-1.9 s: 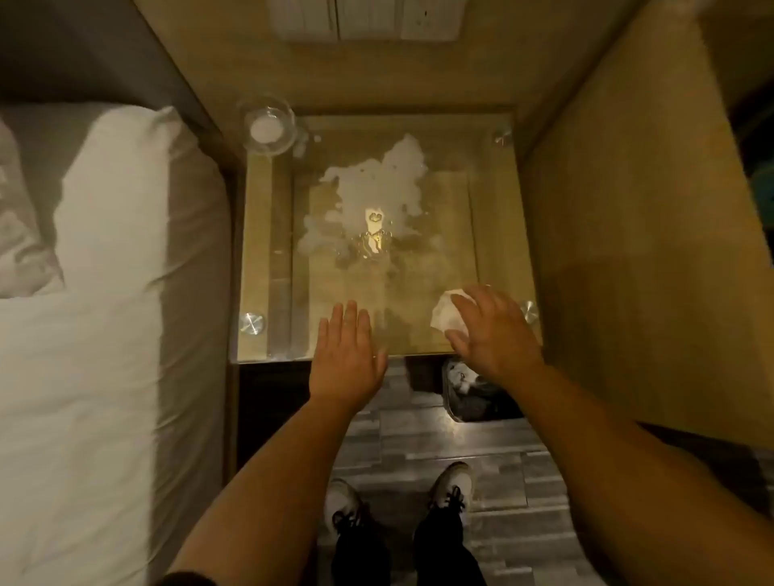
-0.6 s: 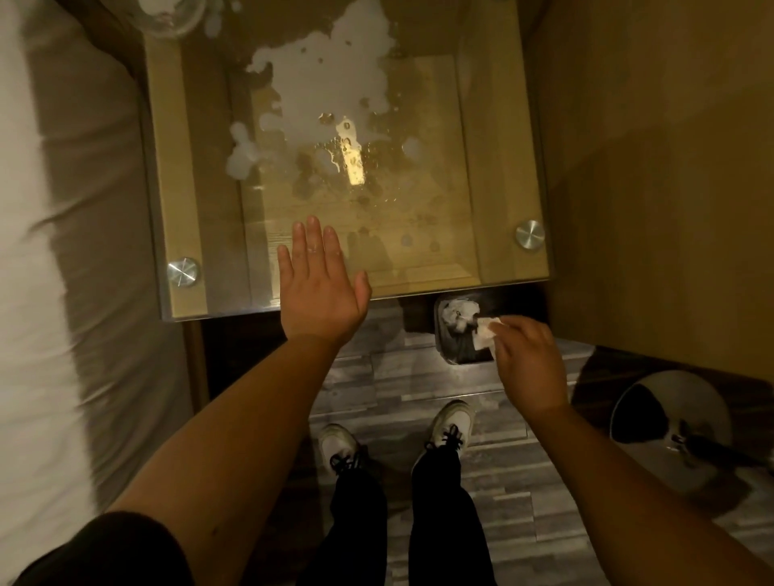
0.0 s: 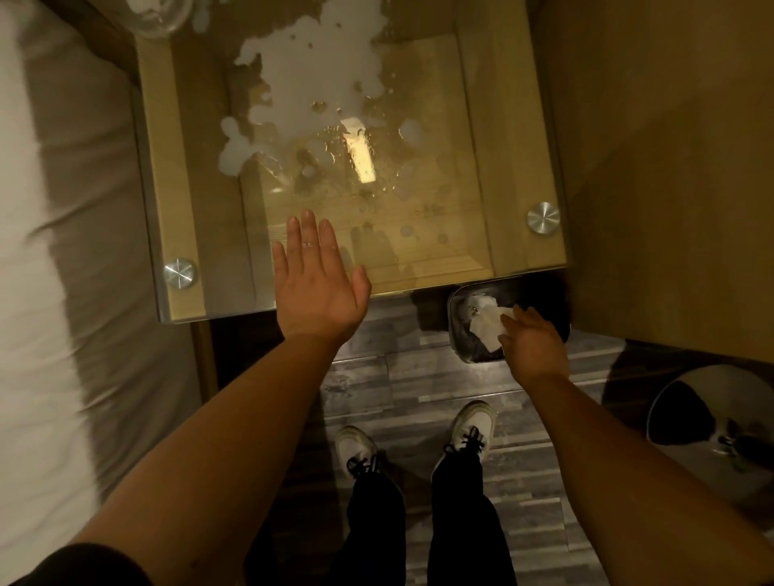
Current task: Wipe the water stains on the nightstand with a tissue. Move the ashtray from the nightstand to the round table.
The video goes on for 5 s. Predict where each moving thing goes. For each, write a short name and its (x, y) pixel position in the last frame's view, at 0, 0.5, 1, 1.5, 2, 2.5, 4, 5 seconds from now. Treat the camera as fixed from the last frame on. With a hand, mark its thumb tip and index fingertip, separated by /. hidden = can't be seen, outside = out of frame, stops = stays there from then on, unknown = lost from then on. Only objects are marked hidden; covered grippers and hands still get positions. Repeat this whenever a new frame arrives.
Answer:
round glass ashtray: (146, 7) (146, 7) (146, 7) (146, 7) (146, 7) outside (459, 129) outside
left hand: (355, 262)/(317, 221) (355, 262)/(317, 221) (343, 266)/(306, 219) (177, 199)/(101, 127) (154, 67)/(85, 18) (159, 26)/outside (443, 236)/(422, 8) outside
right hand: (505, 335)/(504, 319) (505, 336)/(505, 340) (465, 311)/(465, 310) (228, 174)/(250, 101) (196, 52)/outside (176, 41)/outside (401, 213)/(593, 73) outside

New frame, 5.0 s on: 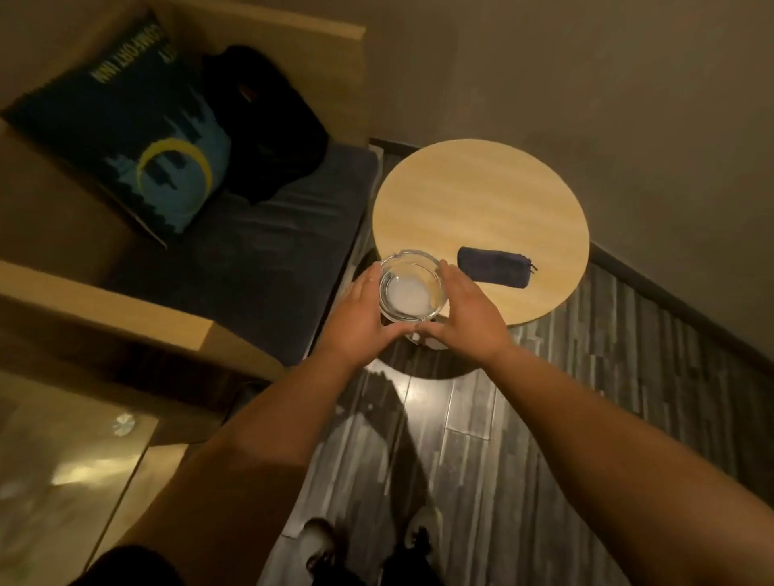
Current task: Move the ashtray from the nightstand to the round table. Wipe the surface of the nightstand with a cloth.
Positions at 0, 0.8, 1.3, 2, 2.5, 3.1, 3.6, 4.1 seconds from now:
round glass ashtray: (411, 288) (471, 205) (475, 210) (474, 212) (474, 212) (474, 212) (474, 212) hidden
dark folded cloth: (495, 267) (495, 267) (495, 267) (495, 267) (502, 266) (492, 294) (461, 346) (213, 482)
left hand: (424, 323)/(379, 259) (475, 227)/(454, 184) (477, 232)/(452, 206) (475, 226)/(449, 207) (495, 278)/(495, 242) (506, 326)/(494, 272) (437, 364)/(439, 345) (189, 514)/(185, 488)
right hand: (408, 324)/(438, 258) (463, 227)/(496, 194) (469, 229)/(497, 198) (481, 229)/(504, 199) (514, 269)/(518, 244) (511, 315)/(513, 300) (486, 327)/(482, 296) (199, 444)/(181, 402)

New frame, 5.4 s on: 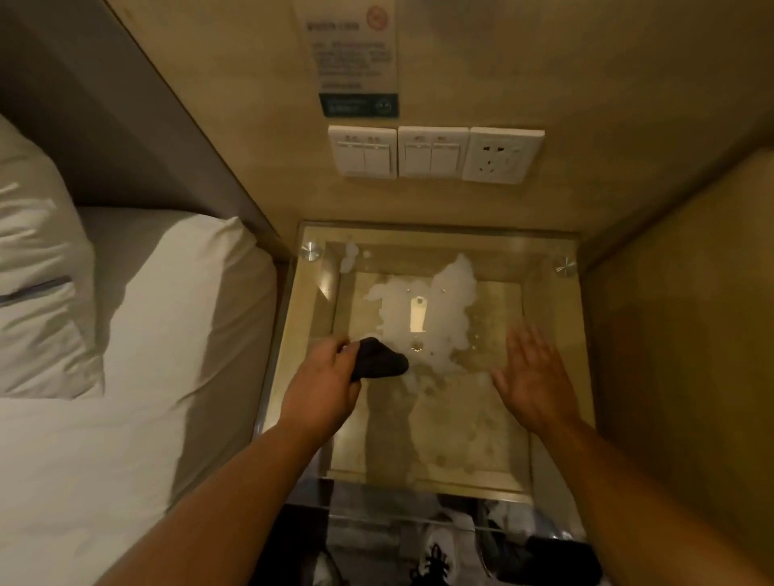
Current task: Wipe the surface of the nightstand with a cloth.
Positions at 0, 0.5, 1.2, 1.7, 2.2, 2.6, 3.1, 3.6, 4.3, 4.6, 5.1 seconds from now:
dark folded cloth: (376, 360) (344, 352) (333, 237) (335, 285) (307, 471) (300, 466) (391, 235) (384, 325) (368, 487) (358, 508) (427, 222)
left hand: (357, 378)/(358, 341) (339, 347)/(348, 341) (336, 256)/(335, 223) (341, 312)/(334, 279) (306, 520)/(313, 463) (283, 464)/(304, 442) (389, 257)/(393, 226) (384, 349)/(390, 314) (368, 531)/(373, 482) (359, 532)/(369, 494) (426, 247)/(428, 231)

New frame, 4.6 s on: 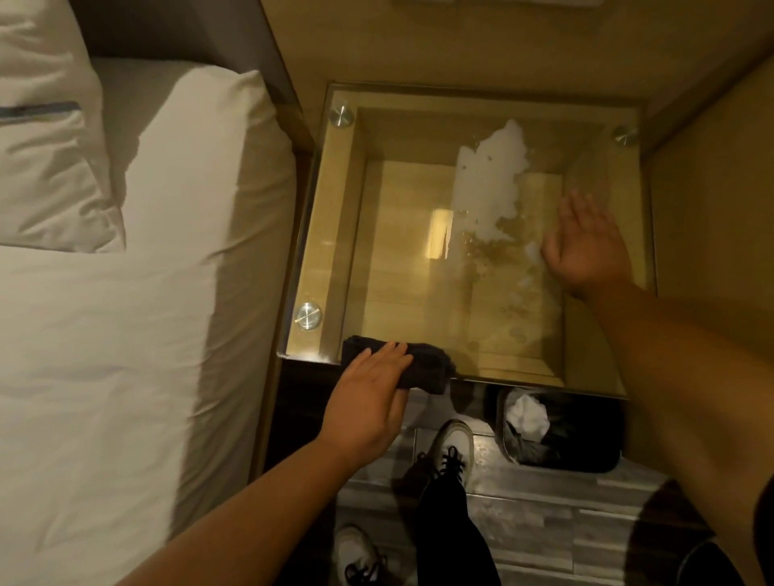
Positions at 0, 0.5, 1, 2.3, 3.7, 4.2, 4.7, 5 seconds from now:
dark folded cloth: (400, 365) (488, 57) (486, 176) (507, 348) (487, 380) (461, 387) (351, 369) (424, 308)
left hand: (406, 379)/(413, 350) (485, 84)/(485, 71) (489, 201)/(497, 166) (493, 327)/(515, 331) (490, 419)/(499, 377) (453, 421)/(468, 379) (353, 398)/(364, 354) (408, 312)/(419, 289)
right hand: (548, 232)/(565, 200) (548, 238)/(563, 207) (547, 241)/(562, 206) (596, 256)/(606, 230) (597, 260)/(609, 229) (602, 271)/(609, 239) (603, 272)/(609, 240) (603, 285)/(609, 254)

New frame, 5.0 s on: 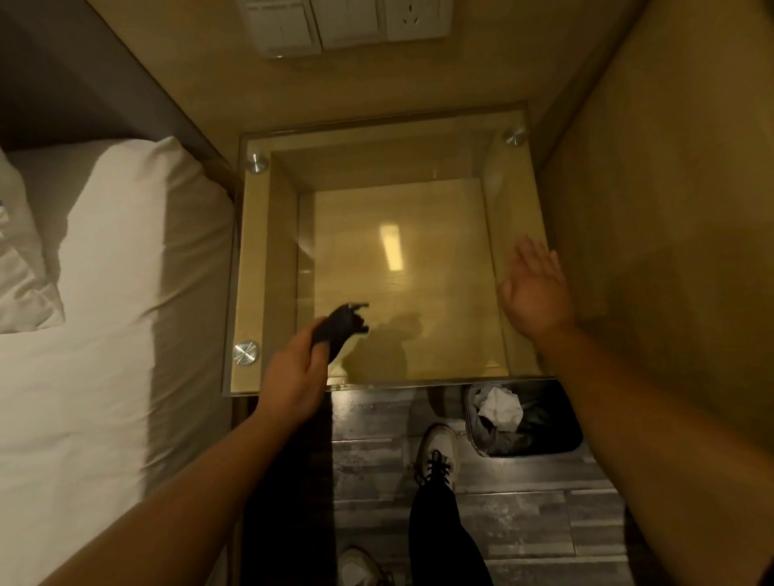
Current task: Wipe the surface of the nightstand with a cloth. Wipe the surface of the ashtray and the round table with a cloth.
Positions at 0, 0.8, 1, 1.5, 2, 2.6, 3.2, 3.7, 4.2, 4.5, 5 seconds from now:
dark folded cloth: (339, 329) (474, 123) (468, 180) (454, 334) (460, 363) (444, 440) outside outside outside outside outside
left hand: (323, 336)/(332, 312) (478, 146)/(485, 112) (476, 206)/(486, 171) (469, 363)/(479, 321) (445, 385)/(455, 336) (400, 449)/(430, 415) outside outside outside outside outside
right hand: (508, 277)/(513, 247) (504, 281)/(511, 249) (511, 279)/(513, 252) (506, 329)/(510, 298) (474, 400)/(482, 353) (477, 464)/(457, 437) outside outside outside outside outside

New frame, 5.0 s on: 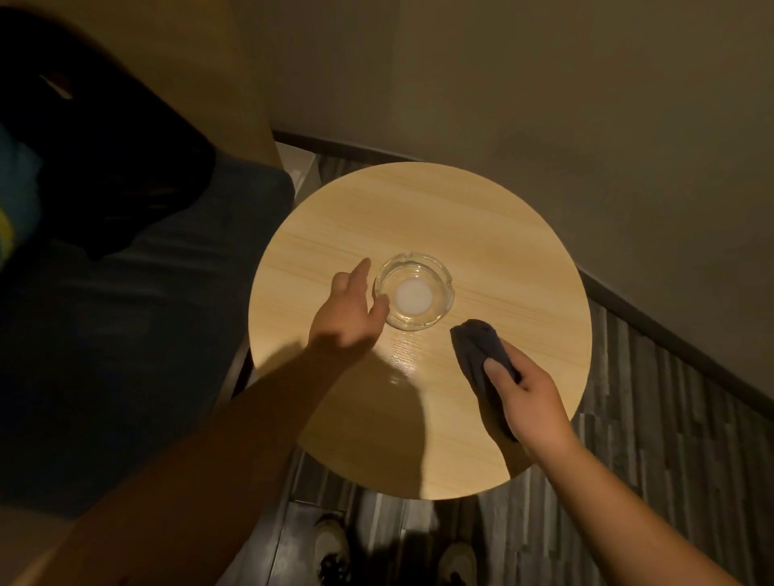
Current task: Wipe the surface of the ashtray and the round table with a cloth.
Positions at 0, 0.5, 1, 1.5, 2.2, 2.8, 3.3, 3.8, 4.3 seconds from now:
round glass ashtray: (414, 291) (416, 306) (418, 311) (416, 311) (417, 324) stops
dark folded cloth: (486, 369) (494, 376) (509, 329) (414, 316) (433, 350) (427, 353) (430, 363) (434, 341) (425, 341)
left hand: (383, 293)/(365, 255) (384, 309)/(382, 276) (392, 330)/(400, 267) (399, 328)/(403, 283) (401, 342)/(399, 294) (403, 350)/(396, 298) stops
right hand: (489, 362)/(480, 336) (499, 356)/(484, 352) (511, 300)/(495, 298) (417, 331)/(416, 320) (414, 333)/(416, 332) (431, 342)/(446, 350) (411, 342)/(411, 345) (424, 317)/(424, 310) (428, 333)/(437, 335)

